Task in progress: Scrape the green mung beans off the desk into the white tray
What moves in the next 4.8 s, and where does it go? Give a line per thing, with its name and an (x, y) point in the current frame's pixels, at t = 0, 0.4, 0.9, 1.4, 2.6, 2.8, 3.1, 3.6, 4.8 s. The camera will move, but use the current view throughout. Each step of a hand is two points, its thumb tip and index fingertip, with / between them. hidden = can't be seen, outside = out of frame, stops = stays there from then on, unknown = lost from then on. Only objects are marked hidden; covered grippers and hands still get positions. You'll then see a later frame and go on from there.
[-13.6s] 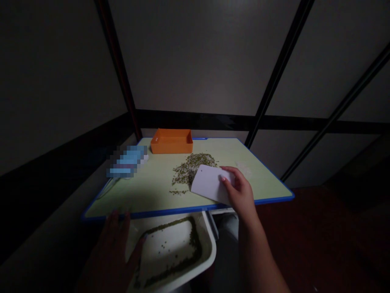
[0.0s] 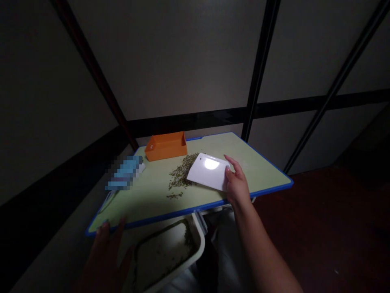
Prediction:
white plastic scraper: (208, 172) (201, 178) (199, 179) (198, 183) (200, 189) (195, 192) (202, 187) (201, 185) (198, 187)
right hand: (225, 166)/(224, 158) (208, 174)/(213, 165) (207, 175)/(209, 166) (207, 178)/(207, 168) (207, 184)/(211, 174) (203, 187)/(206, 176) (209, 182)/(211, 170) (208, 181)/(209, 170) (205, 183)/(206, 172)

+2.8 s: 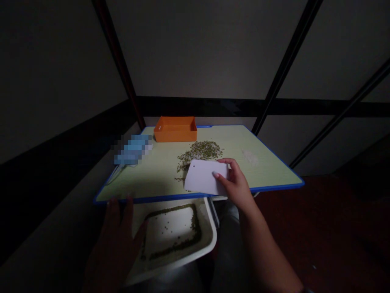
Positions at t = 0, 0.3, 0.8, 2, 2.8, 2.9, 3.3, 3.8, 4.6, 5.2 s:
white plastic scraper: (206, 177) (213, 173) (212, 171) (209, 173) (213, 171) (218, 167) (211, 171) stops
right hand: (215, 173)/(219, 163) (222, 169)/(225, 157) (220, 168)/(223, 158) (217, 169)/(219, 159) (223, 167)/(226, 156) (228, 165)/(231, 155) (221, 168)/(223, 156) (218, 169)/(220, 158) (217, 170)/(219, 159) (220, 168)/(223, 157)

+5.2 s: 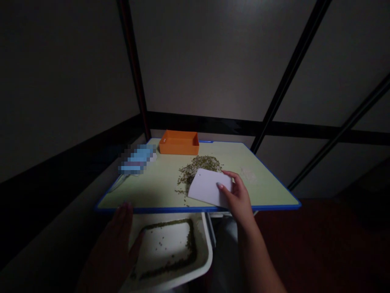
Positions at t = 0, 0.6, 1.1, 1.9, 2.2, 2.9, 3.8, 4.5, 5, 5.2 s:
white plastic scraper: (210, 187) (207, 188) (203, 190) (187, 197) (200, 189) (209, 186) (208, 188) (206, 188) (206, 191) (204, 191)
right hand: (221, 184)/(224, 174) (216, 184)/(219, 175) (212, 187)/(215, 178) (199, 195)/(201, 184) (211, 188)/(216, 176) (220, 185)/(221, 174) (217, 186)/(220, 175) (215, 188)/(217, 176) (215, 189)/(216, 177) (214, 190)/(215, 178)

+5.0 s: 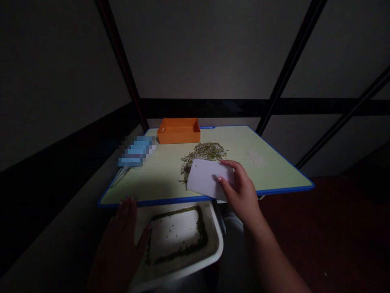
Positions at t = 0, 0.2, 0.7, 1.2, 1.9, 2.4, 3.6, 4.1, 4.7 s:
white plastic scraper: (210, 179) (208, 179) (209, 179) (200, 184) (226, 169) (215, 172) (214, 176) (210, 177) (211, 179)
right hand: (220, 176)/(220, 163) (219, 178)/(219, 164) (220, 177)/(221, 164) (211, 181)/(211, 168) (237, 170)/(237, 163) (225, 173)/(225, 166) (223, 176)/(226, 170) (220, 176)/(222, 170) (220, 179)/(222, 170)

